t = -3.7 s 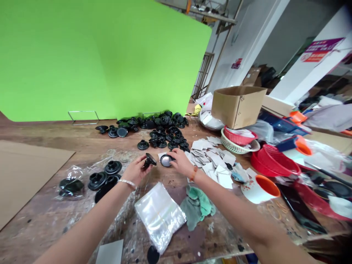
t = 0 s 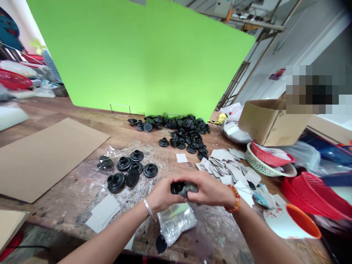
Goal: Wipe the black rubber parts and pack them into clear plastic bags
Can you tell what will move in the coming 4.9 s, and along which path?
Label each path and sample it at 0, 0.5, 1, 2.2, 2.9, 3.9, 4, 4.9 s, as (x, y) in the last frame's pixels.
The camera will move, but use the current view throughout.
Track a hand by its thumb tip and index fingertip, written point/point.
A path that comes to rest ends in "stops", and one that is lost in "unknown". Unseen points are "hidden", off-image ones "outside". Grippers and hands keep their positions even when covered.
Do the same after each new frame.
green-grey wiping cloth: (189, 190) (188, 178) (173, 152) (178, 187) (178, 142) (200, 178) (197, 183) (172, 179)
round black rubber part: (177, 188) (181, 189) (149, 154) (152, 158) stops
round black rubber part: (163, 142) (163, 142) (163, 142) (171, 172) (139, 155) (143, 160) stops
round black rubber part: hidden hidden hidden (174, 142) (175, 142) (182, 174) (182, 176) (184, 189)
left hand: (185, 200)/(187, 178) (185, 191)/(185, 185) (152, 158)/(152, 155) (172, 174)/(174, 168) (141, 154)/(143, 152) (192, 180)/(188, 171) (193, 185)/(189, 176) (190, 203)/(191, 180)
right hand: (190, 188)/(176, 180) (183, 174)/(176, 180) (177, 151)/(173, 145) (174, 161)/(170, 171) (178, 138)/(179, 137) (189, 172)/(185, 168) (190, 176)/(186, 171) (181, 170)/(173, 177)

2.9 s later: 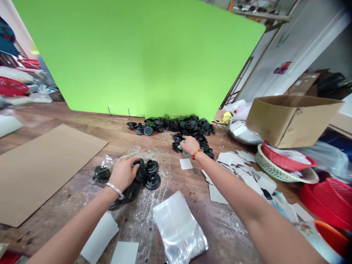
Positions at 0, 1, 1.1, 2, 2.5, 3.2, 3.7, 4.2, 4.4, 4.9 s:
green-grey wiping cloth: (181, 147) (209, 194) (207, 200) (177, 198) (195, 191) (206, 205) (183, 195) (192, 206) (182, 204) (194, 150)
round black rubber part: (138, 165) (142, 173) (142, 173) (142, 173) hidden hidden hidden hidden hidden hidden
round black rubber part: (177, 147) (188, 189) (188, 191) (191, 212) (139, 174) (140, 172) (140, 172) (140, 172) (140, 172) hidden
round black rubber part: hidden hidden hidden hidden hidden (189, 222) (173, 216) (180, 213) (169, 198) (128, 166)
left hand: (140, 164)/(142, 161) (200, 198)/(195, 184) (202, 204)/(196, 190) (200, 232)/(199, 199) (147, 178)/(142, 162) (187, 216)/(190, 196) (178, 205)/(177, 195) (181, 205)/(175, 189) (167, 188)/(165, 177) (126, 170)/(132, 164)
right hand: (181, 142)/(181, 140) (195, 187)/(191, 181) (198, 191)/(192, 185) (186, 187)/(177, 193) (189, 184)/(195, 194) (190, 195)/(190, 198) (186, 202)/(178, 190) (180, 179)/(174, 187) (176, 180)/(174, 184) (194, 152)/(195, 147)

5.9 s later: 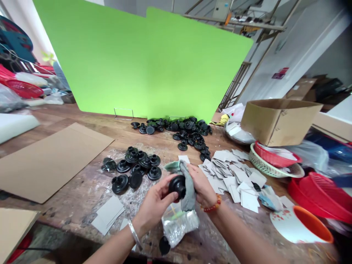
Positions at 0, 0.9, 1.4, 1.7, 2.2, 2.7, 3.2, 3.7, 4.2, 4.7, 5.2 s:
green-grey wiping cloth: (186, 185) (186, 154) (177, 177) (172, 187) (180, 198) (207, 160) (197, 157) (179, 187) (181, 186) (196, 151) (179, 186)
round black rubber part: (177, 187) (127, 169) (123, 172) (123, 172) (123, 172) (123, 172) (123, 172) (123, 172) hidden hidden hidden
round black rubber part: (182, 147) (182, 146) (163, 176) (165, 191) (151, 165) (134, 161) (136, 160) (136, 160) hidden hidden hidden
round black rubber part: hidden hidden (204, 156) (204, 156) (204, 156) (203, 156) (187, 158) (176, 199) (147, 163) (132, 163) (127, 166)
round black rubber part: hidden hidden hidden hidden hidden hidden hidden (198, 148) (198, 148) (196, 148) (165, 180)
left hand: (181, 193)/(180, 176) (126, 165)/(130, 162) (170, 182)/(167, 167) (178, 197)/(175, 179) (152, 170)/(147, 157) (135, 164)/(134, 157) (173, 183)/(168, 164) (187, 203)/(182, 185) (152, 166)/(147, 156) (135, 164)/(129, 153) (175, 193)/(171, 169)
right hand: (179, 164)/(174, 174) (183, 146)/(182, 142) (173, 173)/(166, 163) (172, 171)/(165, 174) (174, 174)/(172, 179) (202, 152)/(204, 151) (193, 159)/(192, 155) (175, 172)/(170, 176) (177, 171)/(176, 171) (193, 143)/(194, 141) (181, 187)/(170, 184)

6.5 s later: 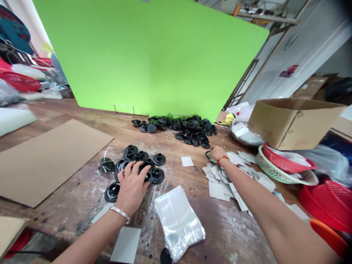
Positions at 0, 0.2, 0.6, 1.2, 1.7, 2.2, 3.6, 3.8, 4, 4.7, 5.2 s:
green-grey wiping cloth: (211, 157) (207, 150) (193, 195) (181, 208) (196, 144) (189, 143) (184, 193) (181, 187) (194, 152) (190, 159) (194, 236)
round black rubber part: (210, 154) (204, 149) (175, 204) (166, 180) (132, 152) (128, 155) (129, 159) (129, 159) (129, 159) (129, 159) hidden
round black rubber part: hidden hidden hidden hidden (188, 140) (186, 144) (172, 184) (165, 173) (150, 168) (147, 174) (147, 174)
round black rubber part: hidden hidden hidden hidden hidden hidden hidden hidden hidden (185, 155) (180, 251)
left hand: (146, 178)/(150, 167) (160, 188)/(163, 176) (183, 214)/(181, 187) (163, 182)/(163, 175) (135, 155)/(135, 148) (134, 155)/(127, 144) (176, 194)/(176, 175) (171, 180)/(168, 165) (153, 174)/(153, 163) (176, 184)/(169, 165) (195, 258)/(194, 220)
right hand: (207, 151)/(207, 151) (205, 152)/(203, 149) (188, 193)/(181, 185) (180, 185)/(171, 194) (192, 143)/(193, 144) (187, 142)/(189, 141) (181, 170)/(176, 172) (177, 170)/(174, 173) (188, 148)/(190, 150) (189, 159)/(187, 155) (189, 219)/(191, 220)

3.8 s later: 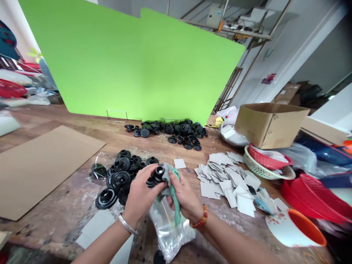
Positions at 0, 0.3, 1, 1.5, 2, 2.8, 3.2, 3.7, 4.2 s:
green-grey wiping cloth: (173, 187) (186, 155) (182, 161) (185, 232) (182, 256) (200, 154) (202, 161) (183, 191) (173, 191)
round black rubber part: (157, 175) (144, 171) (141, 178) (141, 178) (141, 178) hidden hidden hidden hidden
round black rubber part: hidden hidden (176, 157) (170, 245) (169, 242) (142, 172) (144, 173) (142, 178) hidden
round black rubber part: (197, 147) (197, 147) (197, 147) (197, 147) (197, 147) (195, 144) (193, 152) (169, 198) (158, 170)
left hand: (163, 181)/(161, 166) (146, 177)/(146, 166) (168, 185)/(162, 167) (186, 254)/(185, 218) (172, 230)/(166, 212) (141, 174)/(140, 166) (145, 178)/(144, 169) (176, 207)/(177, 188) (159, 172)/(157, 162)
right hand: (169, 171)/(166, 175) (180, 150)/(182, 152) (181, 161)/(179, 158) (180, 217)/(182, 218) (180, 214)/(170, 224) (194, 142)/(194, 140) (195, 154)/(193, 151) (181, 182)/(176, 174) (169, 170)/(159, 184)

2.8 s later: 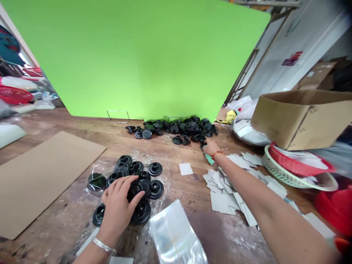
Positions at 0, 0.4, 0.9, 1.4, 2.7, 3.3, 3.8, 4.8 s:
green-grey wiping cloth: (208, 156) (212, 169) (188, 224) (177, 214) (167, 205) (188, 192) (183, 152) (186, 211)
round black rubber part: (139, 188) (140, 194) (134, 205) hidden hidden hidden hidden hidden
round black rubber part: (203, 145) (201, 158) (169, 230) (158, 189) (136, 200) hidden hidden hidden
round black rubber part: hidden hidden hidden hidden hidden (138, 186) (133, 179) (132, 188)
round black rubber part: (177, 140) (177, 140) (177, 140) (177, 140) (177, 140) (177, 140) (176, 140) (173, 227)
left hand: (140, 188)/(138, 178) (143, 196)/(142, 183) (180, 238)/(182, 211) (159, 189)/(157, 176) (176, 218)/(174, 195) (142, 183)/(142, 174) (135, 179)/(136, 169) (181, 232)/(184, 216)
right hand: (202, 143)/(202, 140) (203, 160)/(200, 156) (186, 212)/(179, 197) (171, 187)/(160, 205) (169, 198)/(163, 191) (182, 176)/(180, 179) (174, 142)/(174, 136) (175, 194)/(167, 199)

